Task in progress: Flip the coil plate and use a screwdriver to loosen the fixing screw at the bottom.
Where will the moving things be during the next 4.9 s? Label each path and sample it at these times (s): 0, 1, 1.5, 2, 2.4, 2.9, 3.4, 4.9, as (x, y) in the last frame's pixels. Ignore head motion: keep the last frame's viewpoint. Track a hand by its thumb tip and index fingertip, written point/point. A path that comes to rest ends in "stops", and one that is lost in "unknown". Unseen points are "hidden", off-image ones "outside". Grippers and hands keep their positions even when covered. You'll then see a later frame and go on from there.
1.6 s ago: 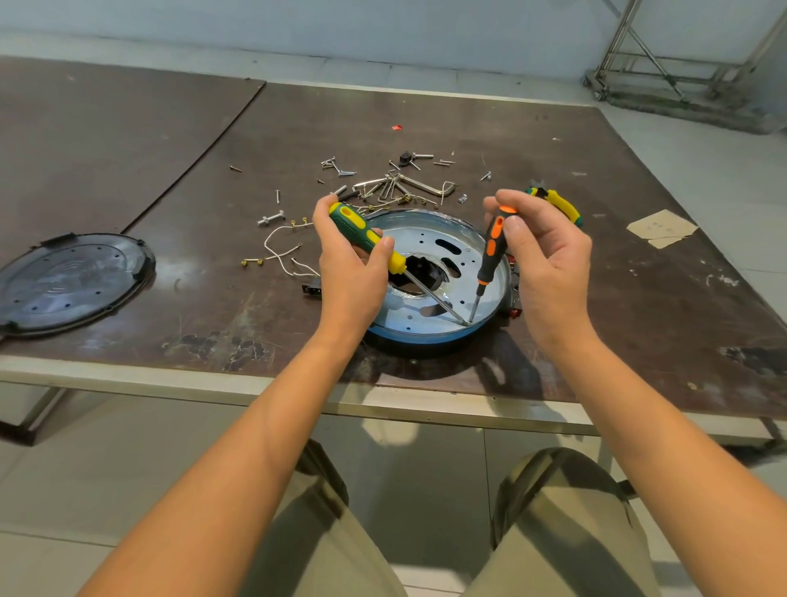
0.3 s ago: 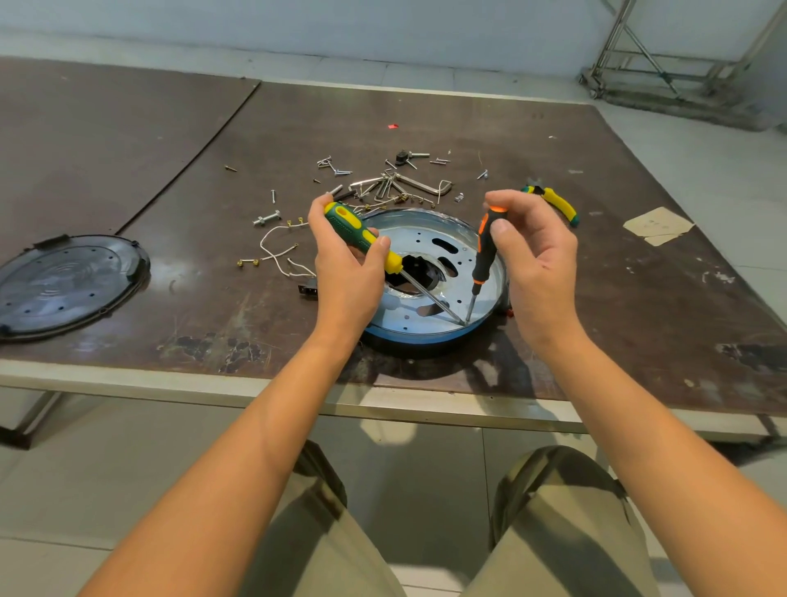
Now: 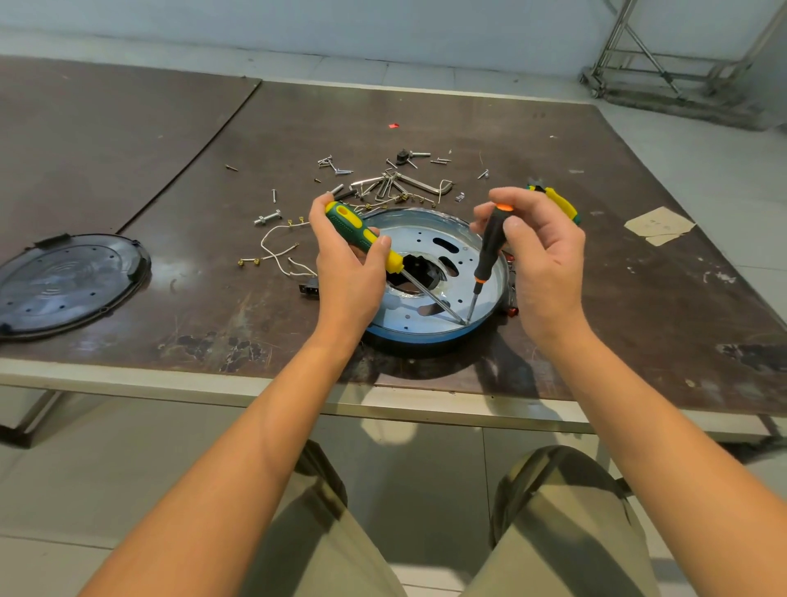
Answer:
right hand: (505, 218)/(492, 201) (496, 219)/(490, 196) (492, 218)/(490, 199) (496, 217)/(486, 200) (489, 219)/(488, 200) (507, 214)/(492, 191) (494, 217)/(491, 197) (498, 213)/(491, 195)

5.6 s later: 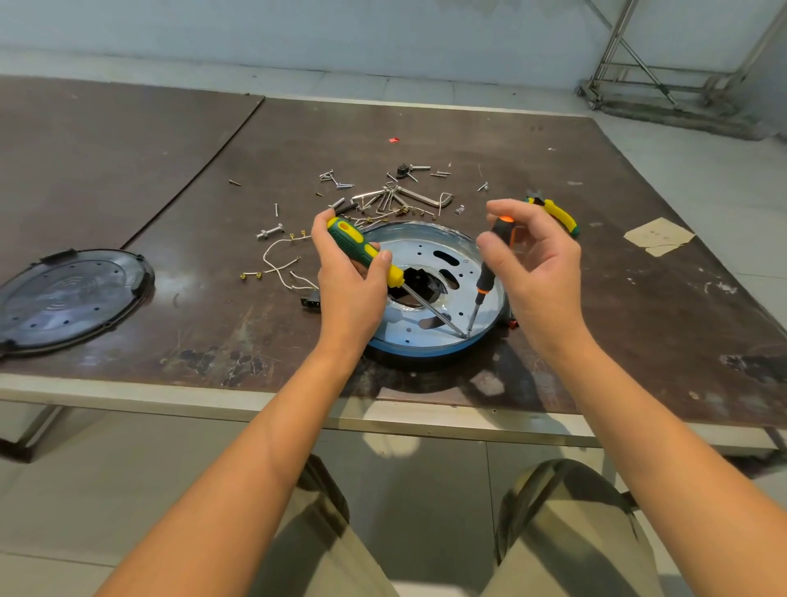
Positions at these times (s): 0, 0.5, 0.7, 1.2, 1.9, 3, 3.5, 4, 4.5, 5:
green and yellow screwdriver: (391, 273) (392, 273) (391, 273) (392, 273) (388, 273) (335, 255) (316, 259) (320, 256) (339, 262) (332, 267)
black and orange screwdriver: (487, 275) (488, 287) (478, 299) (468, 309) (476, 289) (520, 260) (456, 337) (507, 290) (510, 238) (435, 274)
round blue metal coil plate: (425, 289) (425, 289) (425, 289) (425, 289) (425, 289) (425, 289) (421, 283) (417, 270) (412, 278) (412, 278)
left hand: (384, 253)/(337, 212) (384, 254)/(339, 212) (383, 254)/(338, 213) (383, 255)/(338, 211) (379, 251)/(333, 213) (327, 230)/(278, 185) (302, 236)/(251, 194) (305, 230)/(260, 189) (327, 238)/(284, 193) (321, 245)/(272, 206)
right hand: (487, 233)/(488, 209) (458, 302)/(461, 295) (449, 325)/(466, 318) (452, 334)/(461, 327) (465, 323)/(451, 313) (479, 213)/(491, 228) (431, 347)/(432, 344) (493, 294)/(459, 294) (454, 230)/(451, 232) (424, 211)/(419, 250)

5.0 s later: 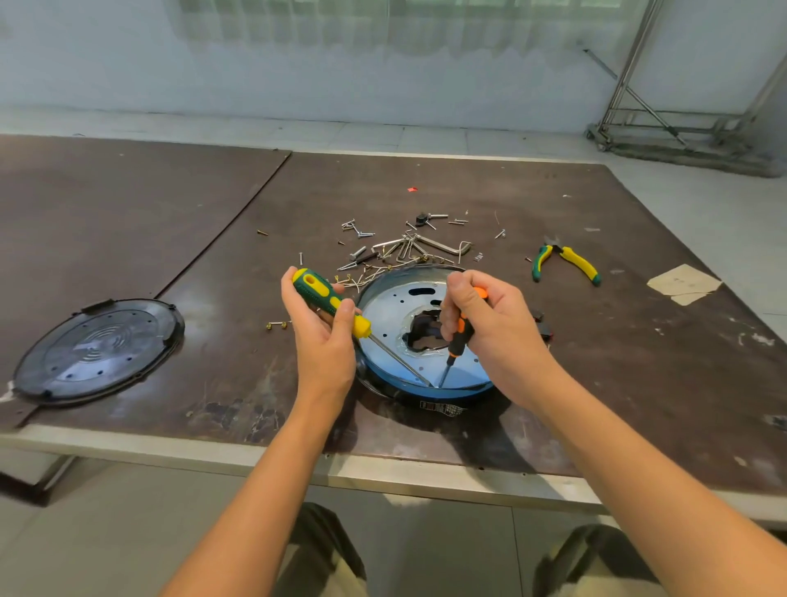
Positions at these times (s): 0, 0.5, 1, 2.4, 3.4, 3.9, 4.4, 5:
black and orange screwdriver: (461, 336) (459, 339) (461, 338) (466, 332) (443, 335) (438, 333) (452, 336) (452, 333)
left hand: (347, 303)/(301, 266) (347, 308)/(299, 269) (362, 297)/(309, 251) (361, 293)/(316, 251) (348, 301)/(290, 261) (355, 296)/(295, 257) (349, 306)/(284, 279) (350, 302)/(284, 278)
right hand: (449, 275)/(444, 311) (448, 283)/(443, 311) (458, 287)/(462, 296) (493, 303)/(475, 280) (449, 311)/(438, 291) (445, 309)/(438, 285) (460, 317)/(461, 289) (460, 316)/(463, 280)

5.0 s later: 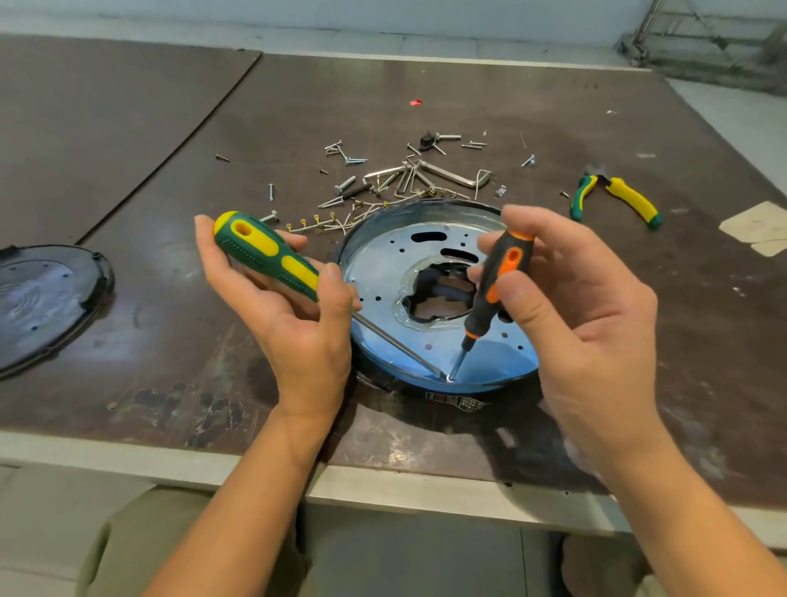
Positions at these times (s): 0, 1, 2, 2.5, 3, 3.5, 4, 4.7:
green and yellow screwdriver: (330, 294) (352, 286) (359, 285) (361, 285) (364, 285) (363, 284) (362, 285) (356, 287)
black and orange screwdriver: (484, 306) (495, 300) (503, 300) (510, 300) (511, 311) (515, 300) (520, 307) (521, 308)
left hand: (323, 254)/(214, 214) (346, 254)/(250, 213) (354, 253)/(261, 217) (362, 251)/(266, 210) (367, 249)/(272, 202) (372, 247)/(275, 200) (366, 253)/(272, 206) (361, 249)/(268, 206)
right hand: (497, 279)/(508, 219) (492, 284)/(508, 219) (520, 272)/(518, 216) (516, 273)/(529, 220) (523, 270)/(521, 237) (556, 255)/(539, 215) (557, 261)/(544, 213) (522, 267)/(546, 203)

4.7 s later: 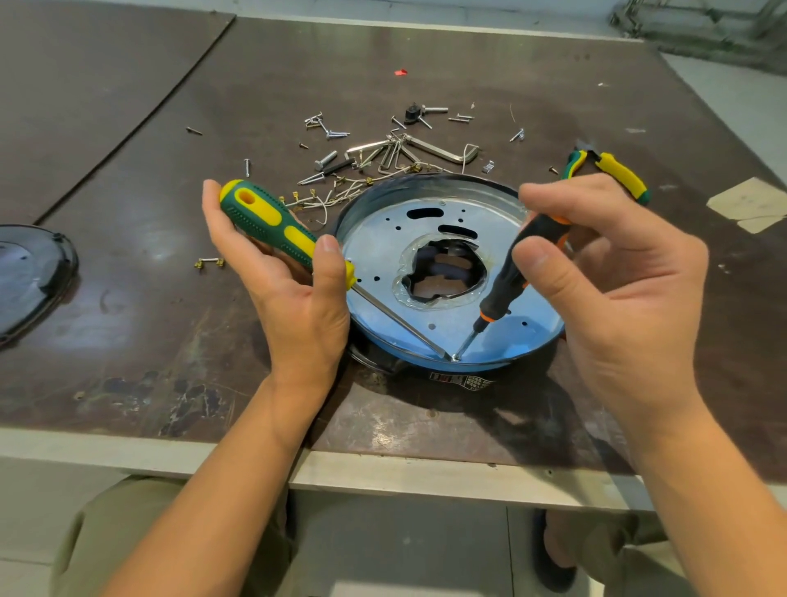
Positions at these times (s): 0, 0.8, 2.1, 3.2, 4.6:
left hand: (338, 226)/(235, 179) (331, 229)/(211, 185) (338, 232)/(224, 187) (345, 226)/(230, 180) (346, 224)/(244, 180)
right hand: (507, 243)/(533, 173) (529, 229)/(531, 180) (558, 215)/(531, 181) (549, 213)/(532, 178) (551, 221)/(544, 172)

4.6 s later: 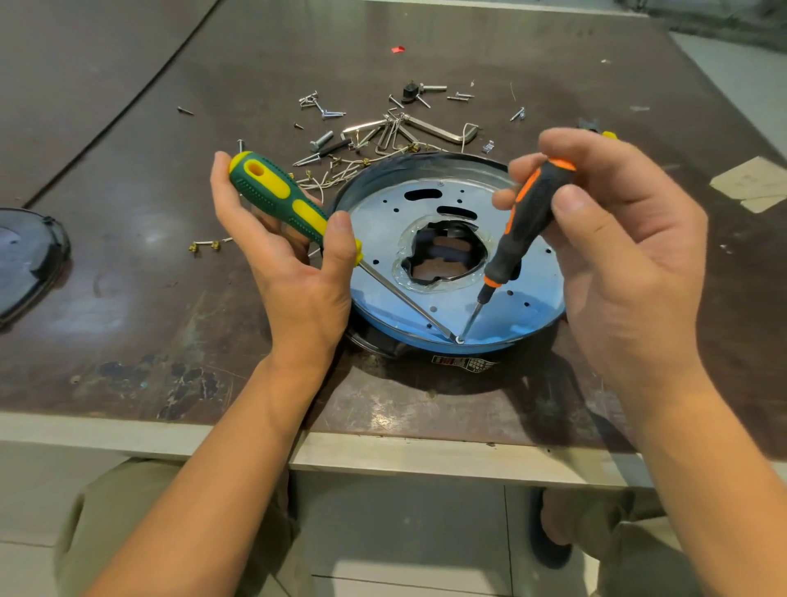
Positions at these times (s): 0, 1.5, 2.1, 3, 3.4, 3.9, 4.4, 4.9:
right hand: (553, 195)/(546, 144) (560, 189)/(546, 146) (511, 206)/(532, 148) (547, 196)/(540, 140) (536, 196)/(523, 142) (532, 198)/(530, 140) (499, 212)/(515, 150) (509, 201)/(537, 155)

